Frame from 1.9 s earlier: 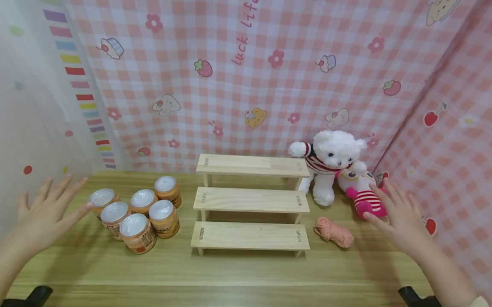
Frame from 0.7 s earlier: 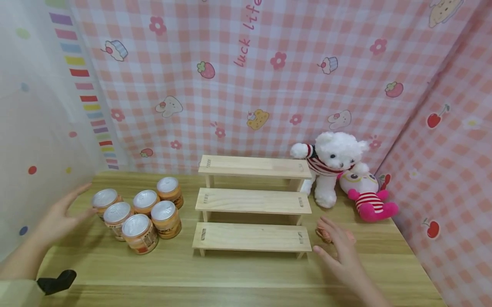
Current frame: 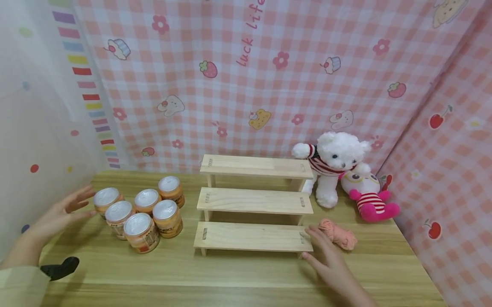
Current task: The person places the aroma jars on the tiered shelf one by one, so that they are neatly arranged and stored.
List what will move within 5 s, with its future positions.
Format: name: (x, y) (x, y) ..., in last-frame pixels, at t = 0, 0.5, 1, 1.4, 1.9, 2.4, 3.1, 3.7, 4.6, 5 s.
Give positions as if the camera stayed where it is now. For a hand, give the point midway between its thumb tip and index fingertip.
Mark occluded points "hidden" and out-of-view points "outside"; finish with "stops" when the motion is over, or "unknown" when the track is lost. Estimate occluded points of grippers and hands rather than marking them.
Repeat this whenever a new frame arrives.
orange aroma jar with silver lid: (108, 202) (108, 202) (108, 202) (110, 201) (105, 199) (93, 193) (103, 179) (142, 167) (193, 159) (223, 158)
left hand: (100, 193) (107, 193) (112, 195) (114, 197) (109, 194) (96, 185) (105, 169) (144, 158) (195, 149) (224, 147)

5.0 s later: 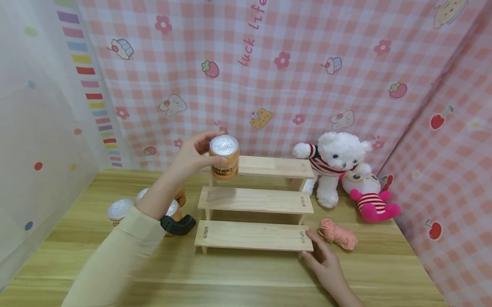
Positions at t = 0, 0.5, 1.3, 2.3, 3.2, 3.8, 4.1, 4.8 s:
orange aroma jar with silver lid: (224, 157) (261, 156) (283, 152) stops
left hand: (225, 147) (262, 146) (283, 141) (284, 139) (251, 157) (209, 182) (184, 187) (130, 199)

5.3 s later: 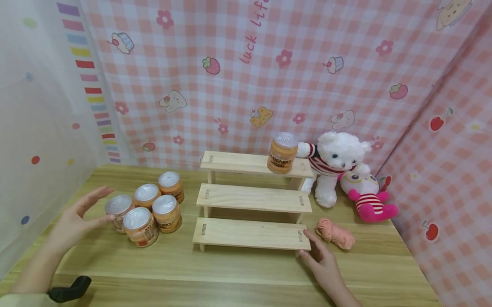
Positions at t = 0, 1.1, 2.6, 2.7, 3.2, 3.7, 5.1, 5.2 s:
peach-orange aroma jar with silver lid: (121, 213) (121, 212) (117, 191) (117, 188) (134, 177) (171, 168) (241, 151) (242, 150)
left hand: (117, 199) (125, 205) (119, 182) (120, 179) (137, 168) (173, 158) (242, 141) (243, 141)

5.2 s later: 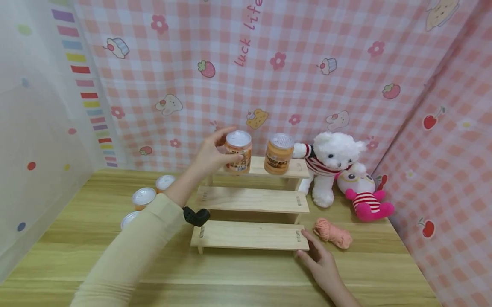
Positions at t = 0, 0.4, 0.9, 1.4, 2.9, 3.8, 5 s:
peach-orange aroma jar with silver lid: (130, 222) (130, 222) (130, 222) (130, 222) (130, 222) (139, 229) (136, 230)
left hand: (239, 142) (240, 141) (238, 141) (225, 145) (154, 203) (138, 217) (139, 219)

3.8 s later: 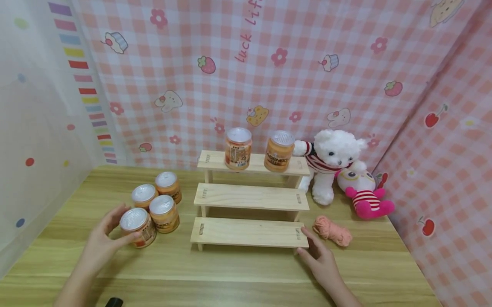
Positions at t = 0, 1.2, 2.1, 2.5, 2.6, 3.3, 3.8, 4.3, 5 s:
peach-orange aroma jar with silver lid: (138, 228) (136, 229) (129, 221) (143, 216) (150, 215) (207, 200) (245, 197) (268, 190) (279, 188)
left hand: (137, 214) (138, 216) (131, 209) (146, 205) (153, 204) (209, 190) (247, 185) (269, 179) (280, 178)

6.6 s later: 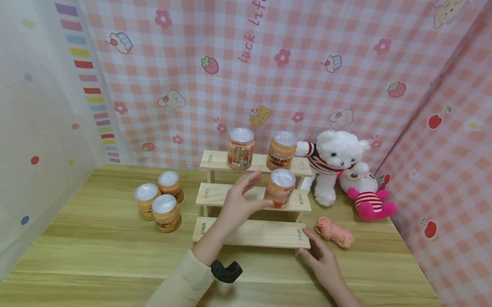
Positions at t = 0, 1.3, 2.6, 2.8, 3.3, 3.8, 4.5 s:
orange aroma jar with silver lid: (148, 201) (148, 201) (148, 201) (148, 201) (146, 203) (144, 203) (131, 204)
left hand: (266, 184) (182, 186) (145, 194) (147, 195) (150, 196) (148, 197) (134, 195)

